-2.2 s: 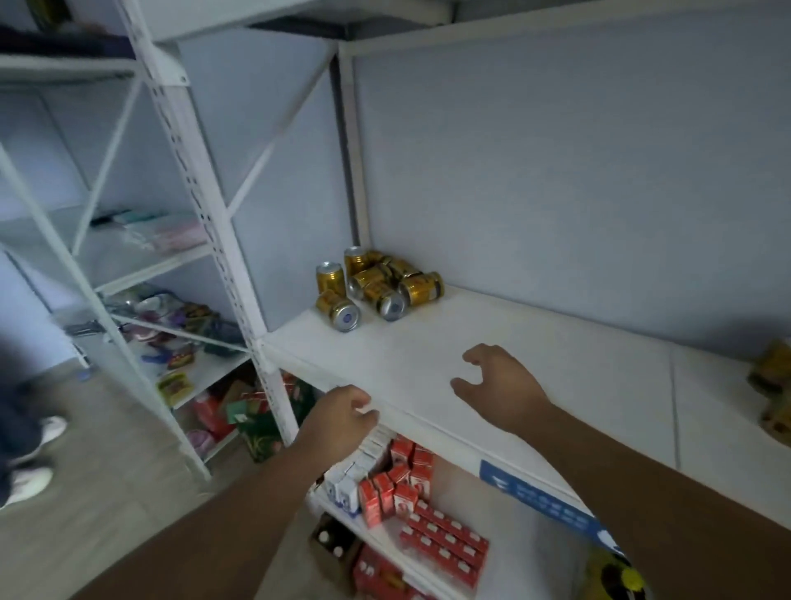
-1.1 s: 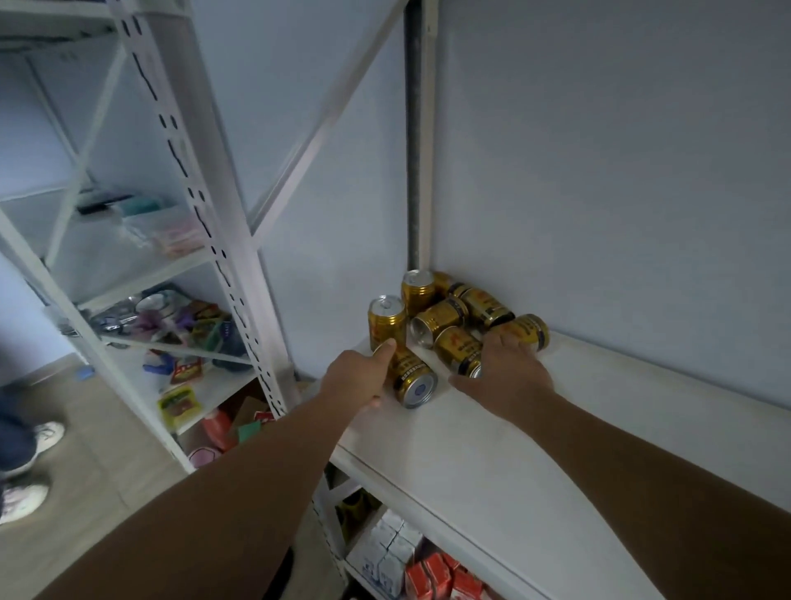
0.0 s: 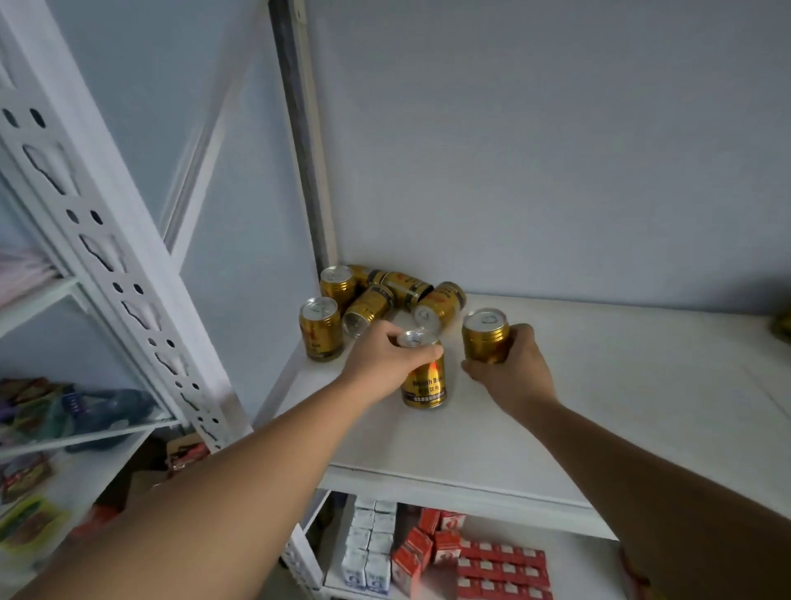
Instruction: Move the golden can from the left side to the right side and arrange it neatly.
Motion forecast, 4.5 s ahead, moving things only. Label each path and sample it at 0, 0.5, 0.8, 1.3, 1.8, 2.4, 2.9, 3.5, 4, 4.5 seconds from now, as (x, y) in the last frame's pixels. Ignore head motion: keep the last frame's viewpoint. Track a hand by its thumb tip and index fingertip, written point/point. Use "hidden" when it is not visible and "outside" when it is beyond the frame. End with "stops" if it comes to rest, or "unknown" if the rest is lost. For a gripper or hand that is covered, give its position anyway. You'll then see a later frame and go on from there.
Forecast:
golden can: (421, 369) (654, 400) outside outside outside outside outside outside stops
golden can: (486, 339) (755, 406) outside outside outside outside outside outside stops
left hand: (443, 347)/(413, 342) (695, 392)/(662, 379) outside outside outside outside outside outside (692, 469)/(657, 448) (405, 490)/(383, 471)
right hand: (462, 363)/(499, 340) (709, 424)/(769, 407) outside outside outside outside outside outside outside (535, 409)/(535, 352)

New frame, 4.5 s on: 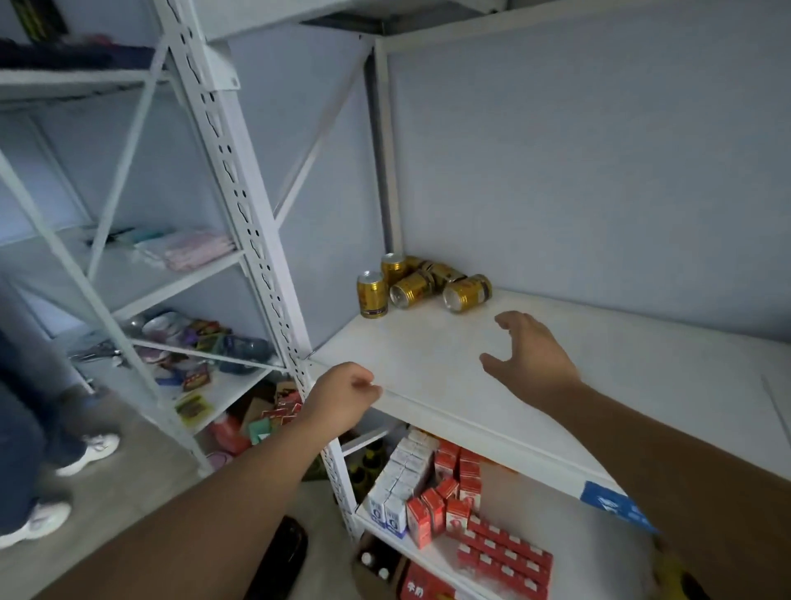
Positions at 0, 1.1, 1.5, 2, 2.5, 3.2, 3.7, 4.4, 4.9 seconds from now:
golden can: (372, 294) (373, 295) (373, 295) (402, 306) (520, 352) (700, 355) (707, 327) (716, 322) (713, 325)
golden can: (467, 292) (466, 302) (471, 301) (504, 309) (645, 381) outside outside stops
left hand: (380, 387)/(373, 377) (388, 305)/(365, 287) (390, 303)/(367, 290) (423, 318)/(400, 300) (542, 380)/(519, 349) (736, 386)/(697, 343) (736, 352)/(705, 315) (743, 348)/(719, 312) (731, 356)/(704, 323)
right hand: (483, 353)/(499, 317) (474, 308)/(465, 277) (482, 314)/(482, 287) (490, 324)/(516, 307) (611, 392)/(656, 389) (784, 381)/outside (770, 351)/outside (772, 355)/outside (775, 365)/outside

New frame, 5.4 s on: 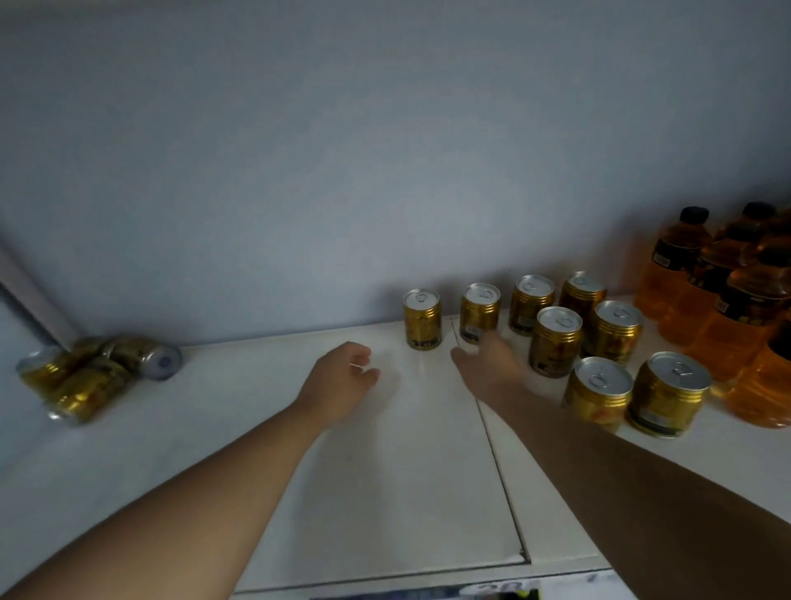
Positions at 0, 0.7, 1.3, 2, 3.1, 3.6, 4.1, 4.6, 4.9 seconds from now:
golden can: (89, 390) (89, 390) (89, 390) (90, 390) (62, 439) (127, 477) (334, 418) (413, 370) (418, 357)
golden can: (146, 358) (146, 358) (146, 358) (147, 355) (181, 380) (250, 419) (440, 395) (486, 354) (482, 345)
left hand: (376, 371)/(368, 356) (52, 580)/(55, 545) outside (90, 400)/(54, 397) (65, 436)/(40, 424) (125, 487)/(102, 447) (354, 423)/(326, 386) (437, 363)/(416, 343) (439, 356)/(416, 328)
right hand: (454, 350)/(473, 342) (172, 501)/(213, 460) (109, 475)/(146, 432) (121, 379)/(157, 339) (163, 416)/(183, 374) (205, 466)/(248, 423) (404, 426)/(448, 391) (461, 378)/(491, 343) (457, 367)/(487, 334)

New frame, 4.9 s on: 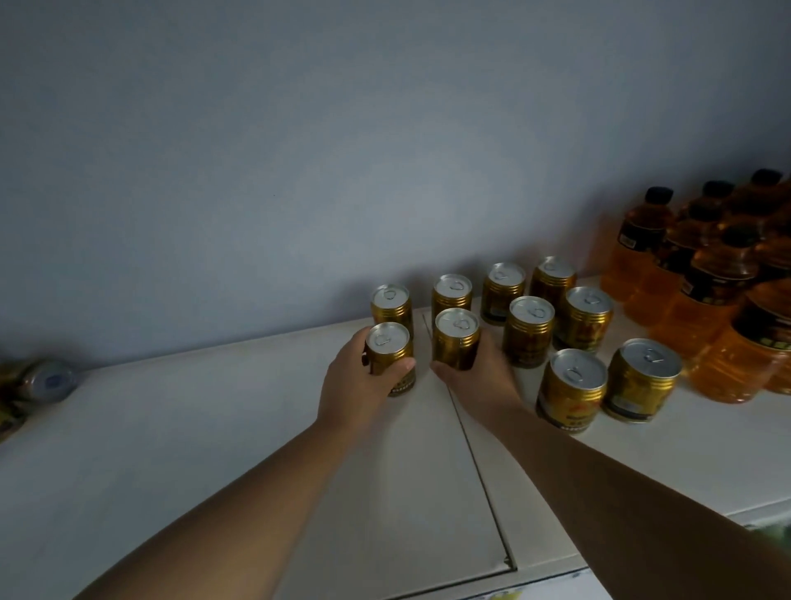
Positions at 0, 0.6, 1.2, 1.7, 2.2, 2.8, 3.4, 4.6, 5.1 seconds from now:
left hand: (413, 357)/(387, 328) (414, 366)/(376, 331) (418, 366)/(381, 329) (421, 371)/(385, 339) (361, 424)/(345, 409) outside outside (0, 427)/outside outside
right hand: (432, 364)/(461, 327) (440, 362)/(477, 325) (439, 363)/(476, 325) (437, 367)/(476, 331) (453, 398)/(493, 360) (184, 553)/(237, 473) (119, 451)/(159, 411) (3, 374)/(21, 369) outside/(20, 351)

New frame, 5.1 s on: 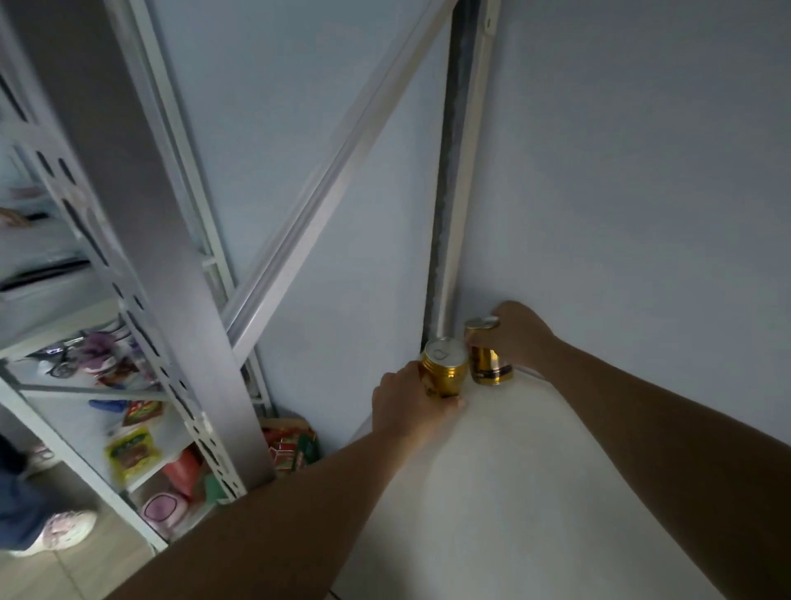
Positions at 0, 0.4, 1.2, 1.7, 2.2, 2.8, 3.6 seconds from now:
golden can: (444, 367) (462, 389) outside outside outside outside outside
golden can: (488, 351) (521, 361) outside outside outside outside outside
left hand: (464, 397)/(431, 380) (490, 427)/(455, 403) outside outside outside outside outside
right hand: (466, 337)/(490, 327) (505, 348)/(527, 331) outside outside outside outside outside

